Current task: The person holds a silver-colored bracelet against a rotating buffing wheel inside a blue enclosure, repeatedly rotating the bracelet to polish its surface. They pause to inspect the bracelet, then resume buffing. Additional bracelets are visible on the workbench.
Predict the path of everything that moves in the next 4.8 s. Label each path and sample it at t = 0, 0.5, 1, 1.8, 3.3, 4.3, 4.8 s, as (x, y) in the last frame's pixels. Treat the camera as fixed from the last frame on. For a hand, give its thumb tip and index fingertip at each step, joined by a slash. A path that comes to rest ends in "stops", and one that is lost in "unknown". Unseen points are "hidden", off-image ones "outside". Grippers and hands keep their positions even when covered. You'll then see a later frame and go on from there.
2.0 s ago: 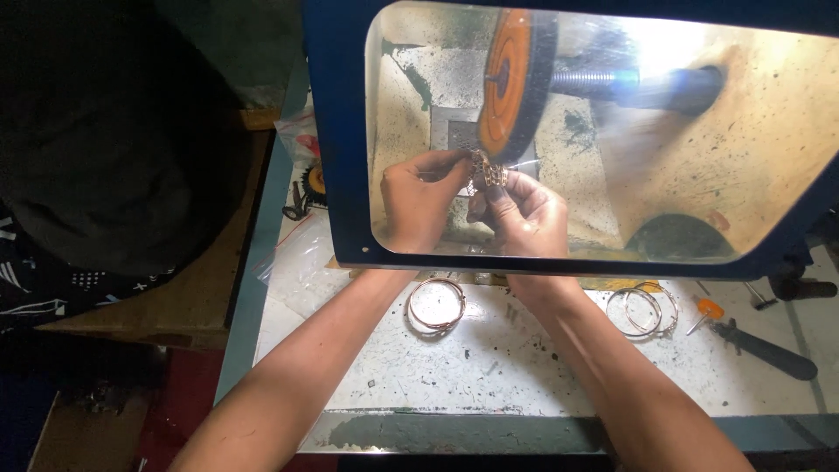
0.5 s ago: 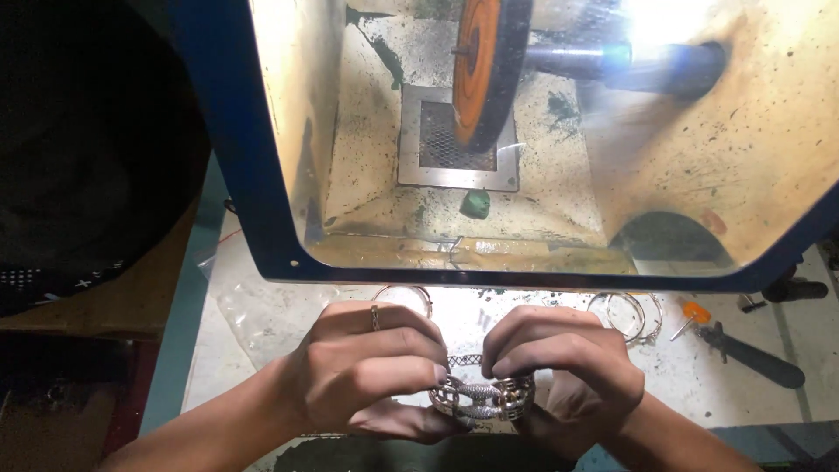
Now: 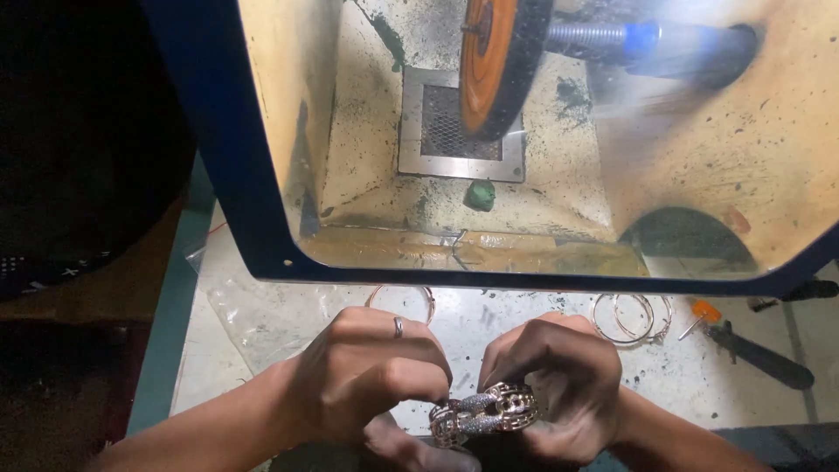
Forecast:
wide silver openwork bracelet: (484, 414) (478, 412) (482, 403) (484, 292) (466, 179) (454, 156) (478, 177)
left hand: (430, 445)/(434, 390) (412, 424)/(430, 392) (457, 424)/(452, 360) (439, 281)/(454, 234) (447, 152)/(454, 139) (428, 130)/(420, 107) (457, 148)/(450, 144)
right hand: (500, 428)/(494, 385) (505, 435)/(495, 393) (490, 434)/(515, 395) (500, 322)/(469, 315) (457, 169)/(449, 147) (448, 189)/(435, 176) (467, 202)/(449, 196)

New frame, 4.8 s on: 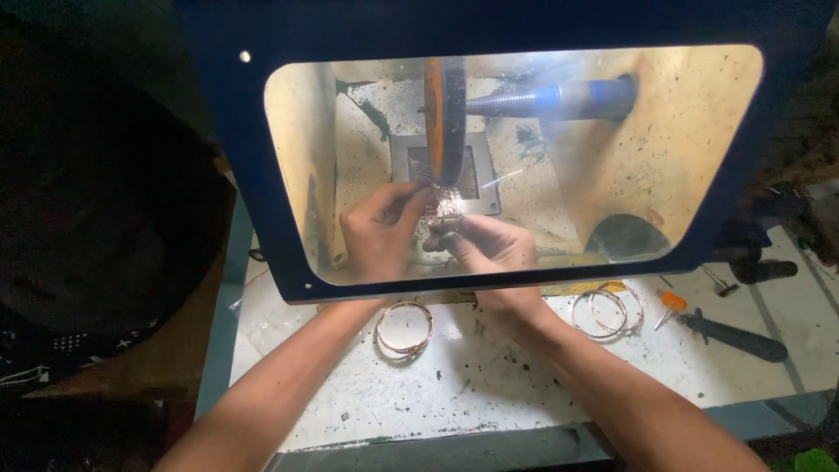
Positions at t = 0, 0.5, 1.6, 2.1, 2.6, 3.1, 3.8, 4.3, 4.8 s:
right hand: (437, 227)/(424, 225) (438, 209)/(427, 194) (443, 236)/(430, 235) (444, 220)/(433, 214) (408, 226)/(405, 207) (420, 215)/(420, 204) (415, 216)/(421, 200) (405, 233)/(413, 202) (417, 233)/(425, 198)

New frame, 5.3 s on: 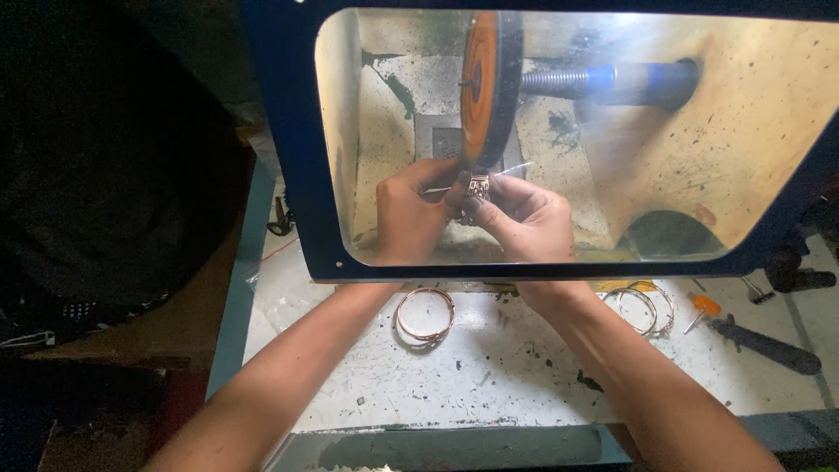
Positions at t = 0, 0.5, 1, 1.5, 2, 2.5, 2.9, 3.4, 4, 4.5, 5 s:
wide silver openwork bracelet: (477, 191) (475, 191) (478, 190) (468, 199) (488, 202) (484, 195) (470, 208) (472, 187) (470, 188) (516, 327) outside
left hand: (473, 176)/(463, 159) (471, 180)/(463, 159) (472, 181)/(465, 165) (452, 177)/(437, 155) (471, 195)/(455, 176) (464, 188)/(446, 160) (467, 172)/(447, 148) (464, 177)/(456, 168) (457, 171)/(445, 159) (495, 257)/(497, 227) (474, 194)/(480, 216)
right hand: (451, 196)/(455, 175) (453, 182)/(453, 173) (460, 182)/(459, 168) (462, 224)/(466, 207) (481, 204)/(491, 187) (474, 211)/(486, 188) (457, 217)/(457, 198) (449, 194)/(446, 177) (453, 209)/(453, 189) (510, 366)/(496, 344) outside

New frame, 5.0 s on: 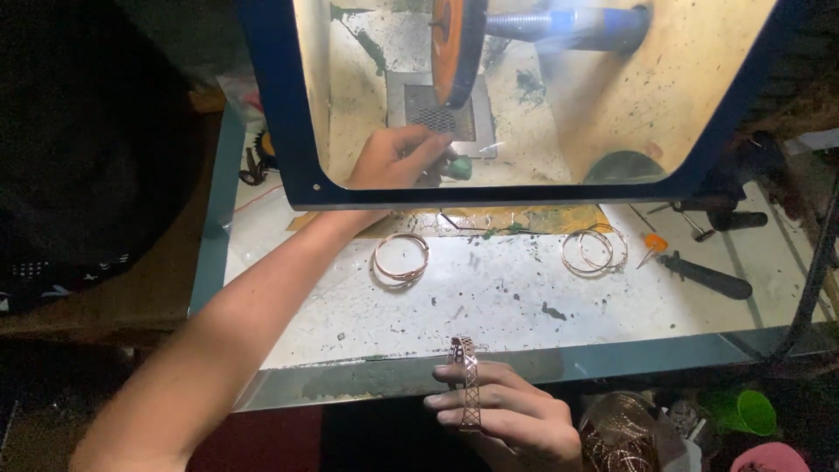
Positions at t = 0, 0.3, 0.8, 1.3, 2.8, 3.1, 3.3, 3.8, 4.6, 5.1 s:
wide silver openwork bracelet: (467, 382) (454, 385) (459, 409) (460, 431) (443, 131) (445, 141) (445, 140) (441, 133) (443, 128) (454, 139)
left hand: (448, 134)/(454, 159) (445, 132)/(455, 158) (441, 130)/(454, 159) (442, 128)/(456, 160) (429, 142)/(419, 111) (424, 131)/(423, 107) (424, 124)/(427, 107) (420, 116)/(421, 100) (432, 107)/(437, 88) (429, 117)/(433, 110)
right hand: (457, 417)/(441, 419) (439, 421)/(428, 415) (438, 462)/(424, 428) outside/(430, 437) (472, 156)/(473, 129) (465, 138)/(454, 125) (466, 137)/(453, 127) (458, 124)/(444, 118) (446, 150)/(443, 143) (465, 133)/(451, 123)

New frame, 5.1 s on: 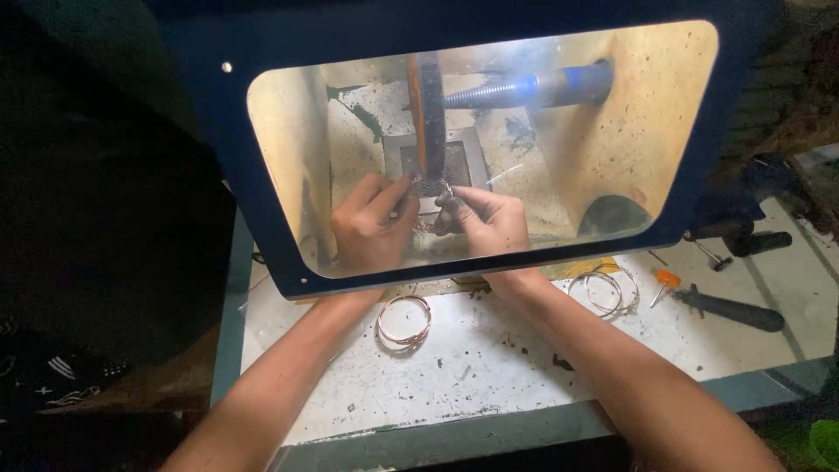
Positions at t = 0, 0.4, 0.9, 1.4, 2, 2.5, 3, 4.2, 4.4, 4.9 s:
left hand: (409, 188)/(411, 182) (409, 187)/(414, 180) (405, 183)/(407, 177) (412, 186)/(416, 185) (416, 184)/(417, 183) (405, 181)/(407, 182) (414, 185)/(413, 181) (437, 199)/(429, 198) (434, 198)/(428, 200) (425, 210)/(426, 196)
right hand: (442, 200)/(429, 191) (440, 194)/(430, 185) (438, 199)/(432, 188) (443, 212)/(431, 215) (445, 205)/(427, 200) (440, 202)/(423, 192) (428, 225)/(421, 225) (422, 228)/(412, 196) (413, 225)/(410, 204) (415, 200)/(411, 186)

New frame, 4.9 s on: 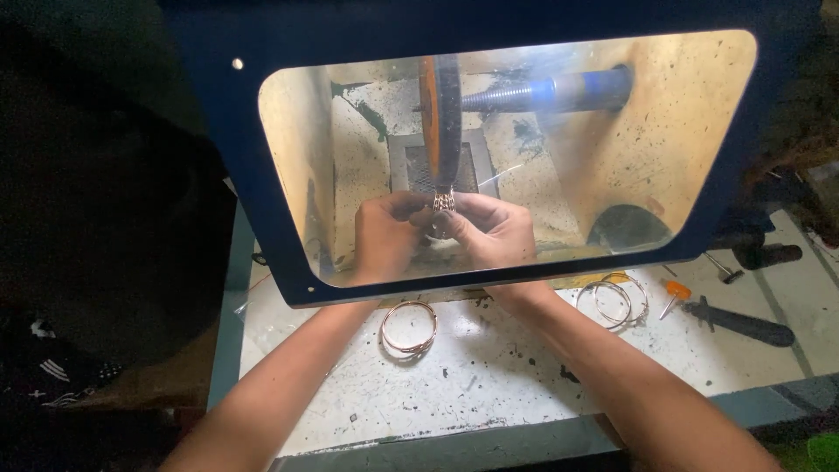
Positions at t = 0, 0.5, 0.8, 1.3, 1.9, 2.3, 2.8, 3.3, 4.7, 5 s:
left hand: (435, 215)/(435, 200) (433, 213)/(434, 196) (435, 212)/(434, 194) (412, 184)/(404, 173) (422, 193)/(420, 183) (437, 193)/(437, 190) (434, 192)/(435, 188) (414, 187)/(413, 178) (434, 204)/(435, 192) (429, 199)/(431, 190)
right hand: (428, 206)/(423, 190) (422, 204)/(418, 186) (418, 199)/(414, 188) (408, 214)/(405, 202) (427, 237)/(423, 225) (436, 209)/(428, 198) (424, 205)/(424, 195) (409, 207)/(406, 194) (423, 222)/(422, 214) (417, 205)/(416, 193)

